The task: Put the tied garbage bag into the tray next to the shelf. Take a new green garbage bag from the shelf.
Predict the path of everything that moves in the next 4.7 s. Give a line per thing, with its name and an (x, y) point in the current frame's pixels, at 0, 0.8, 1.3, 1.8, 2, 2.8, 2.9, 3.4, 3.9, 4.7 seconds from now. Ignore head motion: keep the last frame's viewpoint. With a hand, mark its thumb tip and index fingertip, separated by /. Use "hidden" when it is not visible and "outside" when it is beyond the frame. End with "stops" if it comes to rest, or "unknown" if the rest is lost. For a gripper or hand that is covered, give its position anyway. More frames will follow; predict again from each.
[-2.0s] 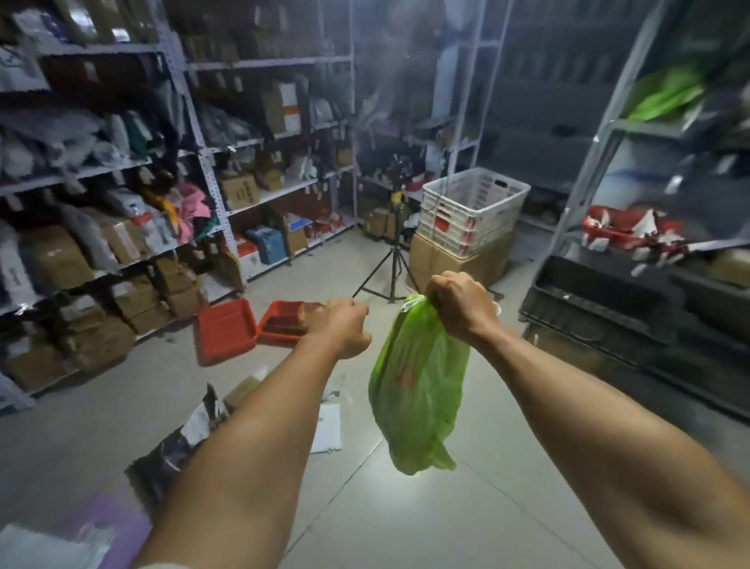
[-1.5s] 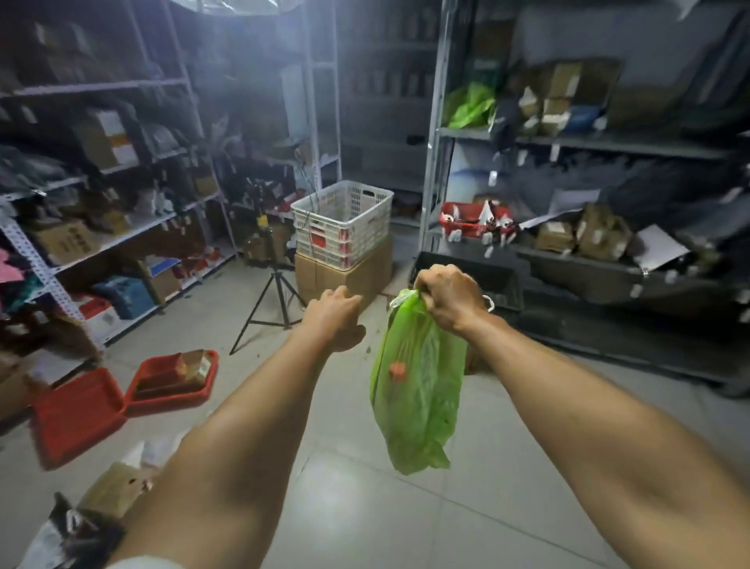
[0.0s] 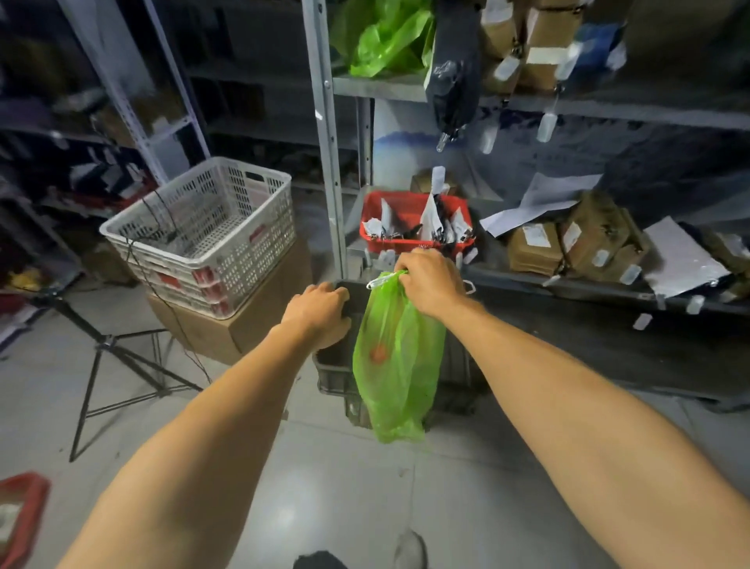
tied green garbage bag: (398, 355) (348, 243) (339, 254) (332, 260) (340, 252) stops
empty green garbage bag: (384, 35) (384, 35) (384, 35) (384, 35) (384, 35) (384, 35) (384, 35) (384, 35) outside outside
left hand: (346, 319)/(344, 304) (337, 249)/(336, 239) (324, 258)/(323, 255) (322, 265)/(321, 263) (322, 245)/(321, 245) (346, 90)/(350, 82) (352, 74)/(355, 63) (371, 81)/(367, 72) (360, 28)/(361, 35) (307, 63)/(300, 74)
right hand: (404, 274)/(396, 272) (377, 241)/(372, 240) (354, 265)/(349, 265) (340, 281)/(338, 281) (343, 263)/(341, 261) (369, 99)/(369, 84) (373, 84)/(374, 71) (390, 53)/(390, 42) (395, 55)/(393, 14) (375, 45)/(377, 41)

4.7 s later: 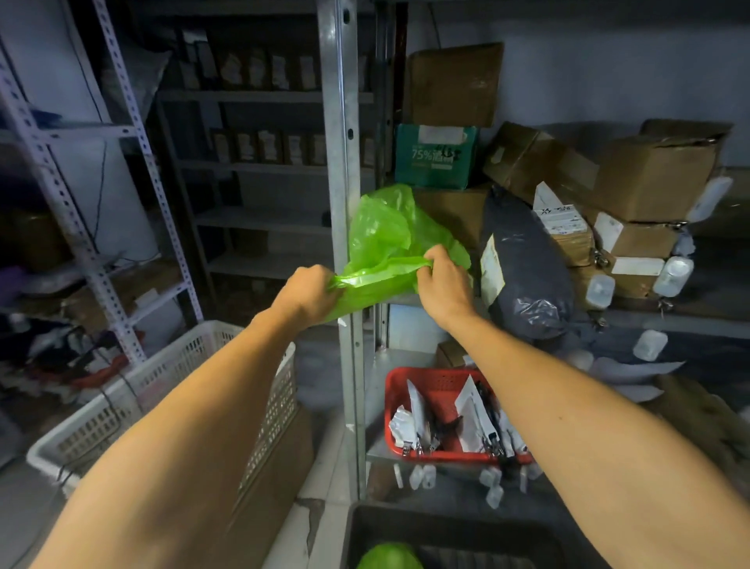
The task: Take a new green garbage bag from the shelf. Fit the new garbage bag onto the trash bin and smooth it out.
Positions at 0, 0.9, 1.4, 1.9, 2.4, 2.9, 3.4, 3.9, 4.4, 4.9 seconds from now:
empty green garbage bag: (389, 250) outside hidden hidden hidden hidden hidden hidden hidden hidden
left hand: (336, 289)/(327, 301) outside unknown
right hand: (427, 268)/(427, 261) outside unknown

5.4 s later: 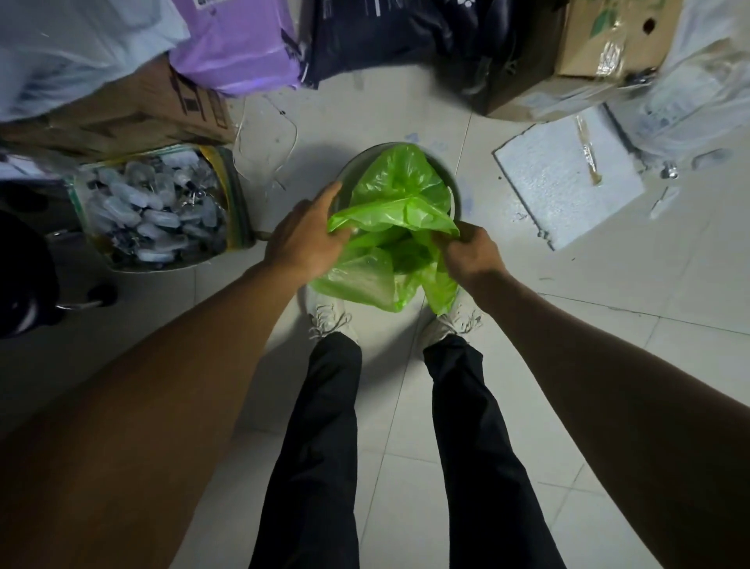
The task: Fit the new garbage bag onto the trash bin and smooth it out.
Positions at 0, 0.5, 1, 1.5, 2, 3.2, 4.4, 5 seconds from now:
empty green garbage bag: (393, 231) (391, 240) (386, 224) (394, 224) (396, 203) (397, 208) (392, 212) (400, 202)
left hand: (353, 227)/(342, 190) (358, 235)/(340, 246) (330, 195)/(333, 189) (347, 205)/(341, 169) (356, 205)/(342, 141) (325, 241)/(317, 190) (343, 261)/(328, 221) (355, 203)/(347, 198)
right hand: (432, 231)/(432, 232) (426, 214)/(432, 211) (447, 240)/(449, 226) (467, 231)/(451, 225) (448, 192)/(457, 147) (448, 251)/(474, 196) (435, 237)/(454, 192) (367, 228)/(368, 184)

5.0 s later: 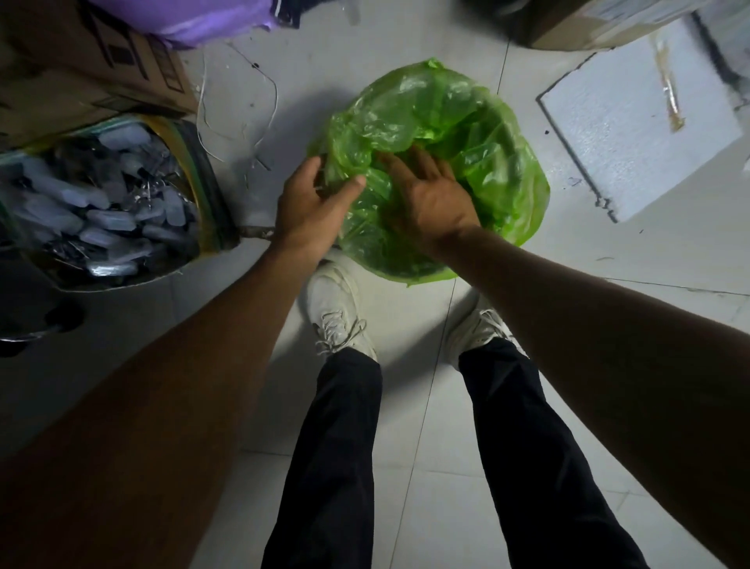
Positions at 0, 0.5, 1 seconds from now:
empty green garbage bag: (431, 171) (442, 159) (440, 161)
left hand: (368, 178)/(354, 172) (380, 139)/(370, 141) (376, 121)/(389, 82)
right hand: (384, 213)/(381, 149) (370, 221)/(385, 139) (409, 195)/(402, 147)

